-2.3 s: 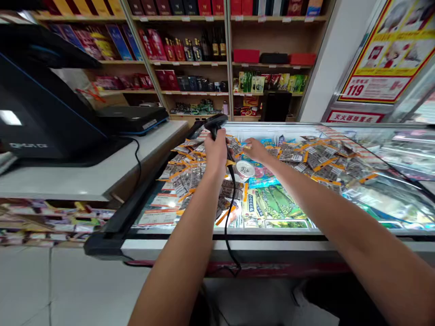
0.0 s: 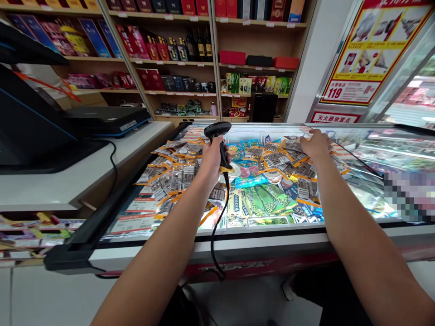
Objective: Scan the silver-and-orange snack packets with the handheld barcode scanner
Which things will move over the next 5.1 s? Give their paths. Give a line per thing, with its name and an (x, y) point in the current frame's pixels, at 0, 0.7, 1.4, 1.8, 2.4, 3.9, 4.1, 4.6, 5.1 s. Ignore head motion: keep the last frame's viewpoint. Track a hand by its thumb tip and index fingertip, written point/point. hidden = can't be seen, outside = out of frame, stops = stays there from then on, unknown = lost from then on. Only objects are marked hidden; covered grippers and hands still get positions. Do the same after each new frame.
black handheld barcode scanner: (218, 138) (220, 139) (192, 131) (197, 133) (236, 142) (250, 148) (251, 147) (262, 157) (243, 141)
silver-and-orange snack packet: hidden hidden hidden (219, 148) (261, 135) (340, 112) (303, 120) (282, 132) (285, 143)
left hand: (224, 135)/(222, 143) (225, 136)/(224, 143) (199, 128)/(198, 137) (206, 132)/(205, 141) (242, 146)/(238, 151) (255, 155)/(250, 160) (256, 154)/(251, 160) (263, 165)/(258, 171) (248, 148)/(245, 151)
right hand: (303, 136)/(309, 131) (260, 158)/(264, 150) (251, 145)/(253, 144) (214, 157)/(220, 154) (258, 144)/(262, 141) (335, 117)/(337, 120) (302, 120)/(303, 120) (278, 136)/(280, 133) (284, 145)/(289, 139)

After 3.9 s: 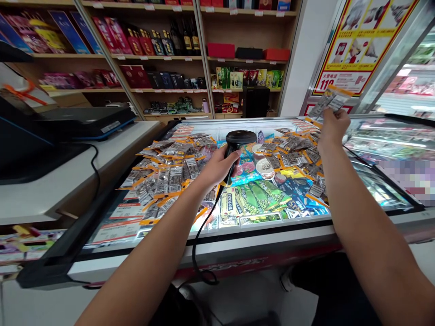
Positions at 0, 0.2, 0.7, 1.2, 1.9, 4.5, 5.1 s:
black handheld barcode scanner: (237, 146) (238, 145) (250, 154) (229, 139) (179, 128) (198, 138) (237, 151)
silver-and-orange snack packet: (330, 104) (292, 114) (271, 127) (275, 138) hidden hidden hidden
silver-and-orange snack packet: hidden hidden hidden hidden hidden (236, 163) (247, 157)
left hand: (242, 153)/(238, 159) (243, 152)/(239, 158) (251, 163)/(247, 170) (234, 145)/(231, 149) (189, 128)/(188, 136) (209, 137)/(209, 145) (240, 159)/(235, 164)
right hand: (325, 109)/(327, 112) (291, 114)/(292, 113) (268, 132)/(270, 128) (275, 141)/(280, 133) (216, 196)/(217, 183) (231, 172)/(234, 150) (247, 162)/(251, 130)

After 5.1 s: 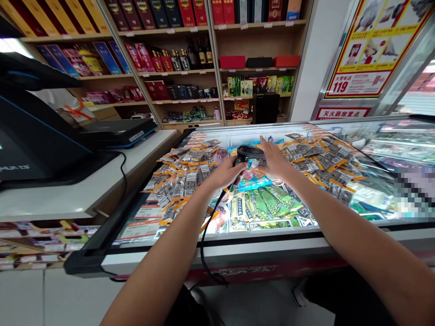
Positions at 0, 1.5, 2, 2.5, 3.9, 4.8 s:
black handheld barcode scanner: (247, 158) (183, 138) (107, 162) (124, 204) (117, 212) (110, 216)
left hand: (250, 165)/(244, 170) (194, 135)/(196, 143) (108, 159)/(122, 164) (121, 199)/(135, 201) (122, 212)/(137, 213) (112, 218)/(126, 218)

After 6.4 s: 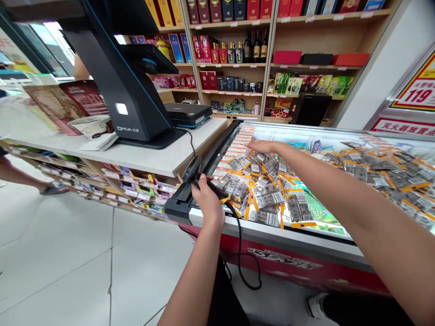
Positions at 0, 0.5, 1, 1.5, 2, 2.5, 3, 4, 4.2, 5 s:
black handheld barcode scanner: (197, 176) (198, 171) (313, 118) (301, 132) (311, 146) (293, 131) (289, 133) (318, 153) (315, 148) (291, 134)
silver-and-orange snack packet: hidden hidden (295, 159) (332, 156) (332, 149) hidden hidden hidden hidden hidden
silver-and-orange snack packet: hidden hidden hidden (313, 161) (313, 161) (313, 161) (308, 160) (352, 138) (360, 135) hidden
left hand: (203, 175)/(207, 179) (204, 174)/(205, 175) (320, 121)/(312, 128) (304, 133)/(302, 139) (315, 151)/(309, 160) (296, 130)/(295, 138) (292, 132)/(290, 140) (322, 159)/(312, 167) (319, 153)/(311, 161) (296, 131)/(291, 141)
right hand: (244, 145)/(249, 148) (275, 148)/(272, 142) (294, 171)/(299, 149) (334, 164)/(334, 147) (334, 154)/(333, 141) (375, 138)/(380, 128) (294, 172)/(300, 151) (330, 144)/(332, 143) (348, 138)/(352, 133) (307, 198)/(305, 190)

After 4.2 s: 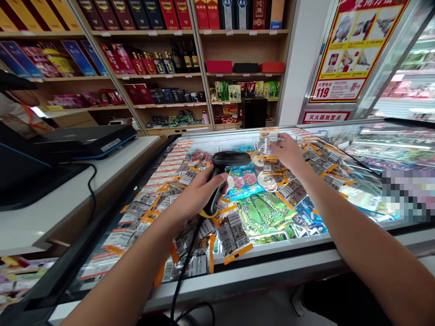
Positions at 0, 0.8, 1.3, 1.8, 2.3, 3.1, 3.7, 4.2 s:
black handheld barcode scanner: (224, 169) (195, 159) (204, 162) (227, 175) (226, 171) (197, 159) (231, 179) (232, 181)
silver-and-orange snack packet: (232, 234) (232, 234) (249, 224) (257, 154) (264, 150) hidden hidden hidden
silver-and-orange snack packet: hidden hidden hidden hidden hidden (223, 210) (264, 160) (265, 157)
left hand: (229, 175)/(226, 185) (199, 154)/(200, 165) (208, 160)/(209, 169) (231, 181)/(227, 192) (228, 176)/(226, 184) (200, 157)/(203, 167) (232, 186)/(227, 195) (232, 188)/(228, 197)
right hand: (268, 144)/(272, 139) (237, 229)/(239, 214) (247, 211)/(251, 210) (259, 149)/(263, 152) (269, 143)/(271, 143) (220, 211)/(223, 196) (263, 147)/(262, 149) (267, 143)/(267, 144)

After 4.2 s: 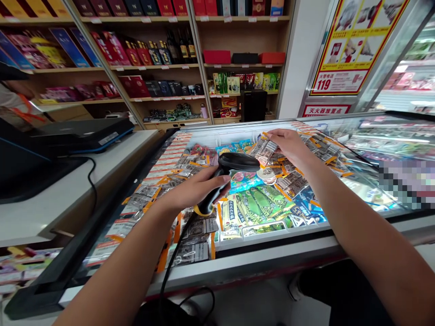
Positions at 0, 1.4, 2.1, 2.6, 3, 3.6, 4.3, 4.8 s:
black handheld barcode scanner: (230, 171) (194, 148) (230, 170) (230, 171) (229, 170) (220, 158) (197, 149) (224, 167)
silver-and-orange snack packet: hidden (216, 188) (255, 148) (256, 146) (256, 146) (284, 137) hidden hidden
silver-and-orange snack packet: hidden (205, 222) (205, 222) (205, 222) (205, 222) (205, 222) (208, 215) (256, 145)
left hand: (230, 178)/(226, 187) (198, 147)/(200, 156) (232, 178)/(226, 189) (229, 178)/(224, 190) (228, 178)/(224, 184) (221, 164)/(219, 173) (204, 151)/(203, 158) (224, 175)/(220, 180)
right hand: (266, 135)/(266, 136) (217, 194)/(217, 173) (255, 144)/(258, 139) (257, 142)/(259, 137) (258, 142)/(260, 137) (287, 130)/(287, 120) (219, 229)/(215, 208) (255, 140)/(258, 143)

